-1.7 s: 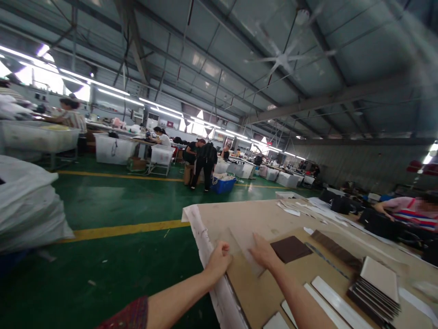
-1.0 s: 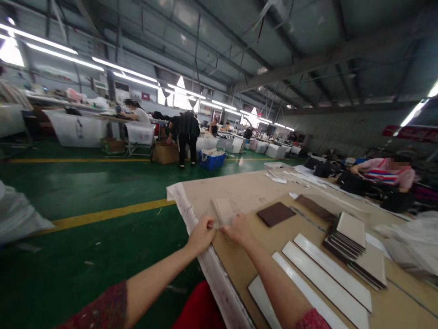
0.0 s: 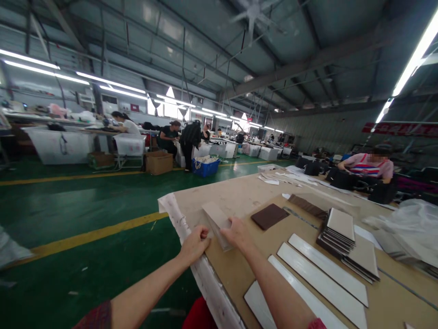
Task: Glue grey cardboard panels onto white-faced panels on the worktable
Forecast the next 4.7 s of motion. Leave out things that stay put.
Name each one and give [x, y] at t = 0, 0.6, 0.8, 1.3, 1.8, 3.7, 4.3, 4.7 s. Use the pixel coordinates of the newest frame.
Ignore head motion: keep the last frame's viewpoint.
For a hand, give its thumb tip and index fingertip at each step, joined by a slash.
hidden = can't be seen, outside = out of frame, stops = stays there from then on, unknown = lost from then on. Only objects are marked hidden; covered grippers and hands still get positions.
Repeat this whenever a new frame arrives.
grey cardboard panel: [218, 224] [218, 222] [218, 223] [216, 202] [222, 205] outside outside outside
left hand: [208, 238]/[208, 232] [209, 237]/[208, 232] [211, 234]/[208, 231] [221, 210]/[223, 210] [231, 218]/[226, 213] [224, 234]/[215, 217] [251, 287]/[264, 275] [250, 284]/[260, 274]
right hand: [224, 230]/[227, 221] [224, 230]/[227, 222] [223, 230]/[225, 224] [226, 218]/[225, 217] [231, 227]/[231, 223] outside outside outside

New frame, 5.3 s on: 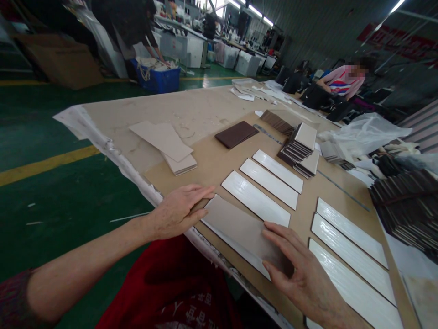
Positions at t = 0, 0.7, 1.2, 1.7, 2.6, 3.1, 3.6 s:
left hand: [206, 209]/[218, 190] [208, 214]/[216, 191] [207, 214]/[216, 193] [208, 215]/[218, 208] [209, 219]/[217, 210] [212, 228]/[217, 209] [211, 227]/[217, 209]
right hand: [271, 258]/[262, 233] [267, 259]/[258, 235] [266, 259]/[257, 237] [266, 261]/[257, 239] [279, 278]/[273, 245] [272, 281]/[269, 252] [272, 282]/[269, 255]

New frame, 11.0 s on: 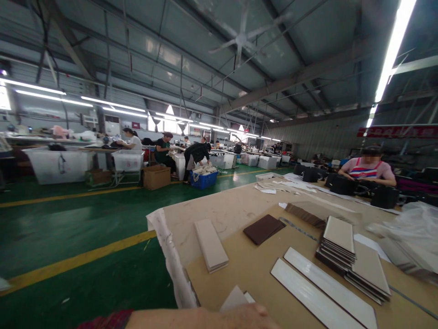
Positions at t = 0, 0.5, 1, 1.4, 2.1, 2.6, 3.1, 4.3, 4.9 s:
white-faced glued panel: hidden [253, 322] outside outside stops

